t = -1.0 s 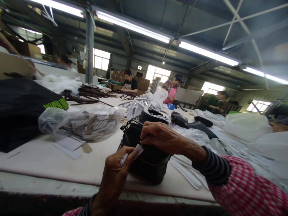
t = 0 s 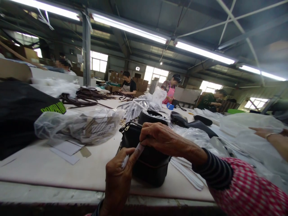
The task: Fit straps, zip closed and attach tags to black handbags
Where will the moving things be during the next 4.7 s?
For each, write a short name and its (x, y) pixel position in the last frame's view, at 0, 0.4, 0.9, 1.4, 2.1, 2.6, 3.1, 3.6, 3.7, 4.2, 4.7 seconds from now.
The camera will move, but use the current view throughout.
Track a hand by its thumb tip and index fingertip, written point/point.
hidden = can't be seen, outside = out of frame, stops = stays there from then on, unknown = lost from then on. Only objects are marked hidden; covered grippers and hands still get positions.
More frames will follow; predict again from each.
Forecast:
white paper strip: (125, 161) (123, 156) (127, 151) (128, 151) (128, 154) (131, 151) (130, 150) (129, 148) (129, 147) (130, 149) (130, 155)
small white paper tag: (139, 149) (139, 148) (143, 149) (143, 147) (142, 146) (143, 145) (141, 145) (142, 144) (143, 142) (144, 143) (144, 145)
left hand: (141, 150)/(139, 153) (141, 147)/(137, 147) (143, 145)/(142, 146) (144, 141)/(140, 144) (145, 145)/(142, 147) (147, 143)/(144, 146) (148, 142)/(143, 147) (147, 140)/(145, 145) (147, 140)/(145, 145) (149, 141)/(145, 145) (149, 145)/(143, 147)
right hand: (143, 142)/(143, 145) (148, 141)/(144, 144) (150, 143)/(141, 141) (147, 146)/(137, 136) (153, 145)/(143, 134) (155, 141)/(145, 132) (149, 145)/(147, 146) (148, 143)/(147, 145) (150, 142)/(146, 142) (152, 141)/(145, 139) (152, 142)/(146, 140)

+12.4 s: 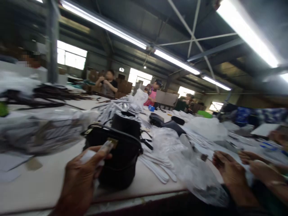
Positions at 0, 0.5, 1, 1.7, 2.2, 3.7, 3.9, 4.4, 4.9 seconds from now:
black handbag: hidden (91, 155) (86, 152) (86, 151) (88, 151) (98, 157) stops
white paper strip: hidden (91, 163) (97, 164) (97, 163) (97, 162) (88, 154) (88, 152) (85, 152) (86, 154)
small white paper tag: hidden (100, 151) (100, 152) (100, 151) (102, 152) (105, 148) (106, 147) (103, 149) (106, 148)
right hand: (213, 153)/(216, 154) (96, 146)/(103, 149) (93, 147)/(101, 143) (97, 148)/(96, 147) (103, 149)/(97, 150) (106, 150)/(102, 151) (109, 149)/(103, 149) (108, 148)/(111, 150) (113, 145)/(104, 137)

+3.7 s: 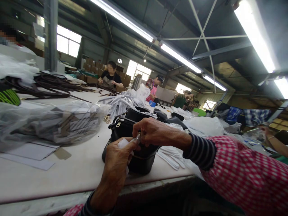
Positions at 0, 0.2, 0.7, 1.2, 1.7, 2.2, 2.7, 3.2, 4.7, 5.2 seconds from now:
black handbag: (134, 147) (135, 146) (135, 146) (134, 148) (134, 147) (132, 146) (136, 145) (131, 140) (134, 135) (134, 135)
white paper strip: (123, 144) (124, 143) (123, 143) (123, 144) (123, 145) (120, 155) (97, 147) (85, 159) (92, 156) (109, 145)
left hand: (141, 138)/(137, 142) (141, 138)/(137, 142) (139, 138)/(135, 141) (140, 138)/(137, 141) (141, 139)/(136, 143) (137, 147)/(136, 147) (109, 140)/(109, 137) (95, 141)/(103, 141) (94, 141)/(93, 155) (104, 141)/(107, 147)
right hand: (141, 142)/(136, 142) (142, 141)/(136, 141) (140, 139)/(141, 142) (144, 137)/(136, 130) (140, 143)/(140, 143) (148, 136)/(141, 131) (154, 128)/(150, 131) (153, 127)/(154, 123) (107, 153)/(105, 161) (120, 148)/(118, 152)

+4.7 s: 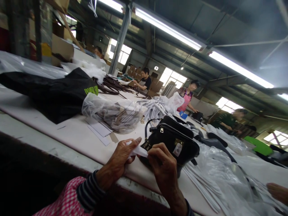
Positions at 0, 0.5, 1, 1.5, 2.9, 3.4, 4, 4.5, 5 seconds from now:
white paper strip: (138, 150) (154, 147) (145, 161) (148, 152) (133, 156) (122, 155) (125, 148) (130, 140) (133, 145)
left hand: (142, 138)/(137, 149) (153, 142)/(151, 148) (156, 159)/(151, 165) (153, 154)/(148, 159) (141, 137)/(137, 149) (139, 144)/(132, 154) (140, 148)/(135, 152) (142, 141)/(138, 146) (143, 151)/(142, 152)
right hand: (150, 153)/(148, 160) (163, 154)/(162, 157) (155, 167)/(154, 174) (156, 158)/(152, 165) (144, 158)/(140, 156) (145, 156)/(143, 160) (151, 151)/(148, 150) (148, 151)/(146, 153) (147, 152)/(143, 153)

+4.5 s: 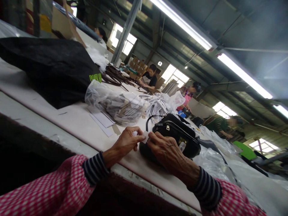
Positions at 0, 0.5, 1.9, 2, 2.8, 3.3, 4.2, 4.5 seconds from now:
white paper strip: (135, 134) (137, 139) (137, 137) (137, 137) (139, 136) (140, 138) (140, 133) (138, 136)
left hand: (148, 135)/(142, 140) (147, 145)/(146, 147) (152, 144)/(146, 146) (152, 144)/(146, 146) (154, 142)/(149, 143) (152, 143)/(149, 145) (152, 141)/(150, 141) (151, 142)/(148, 141)
right hand: (152, 146)/(150, 148) (151, 146)/(147, 147) (155, 139)/(147, 140) (155, 139)/(148, 140) (161, 139)/(157, 141) (155, 149)/(152, 147) (153, 141)/(154, 143) (153, 141)/(154, 144)

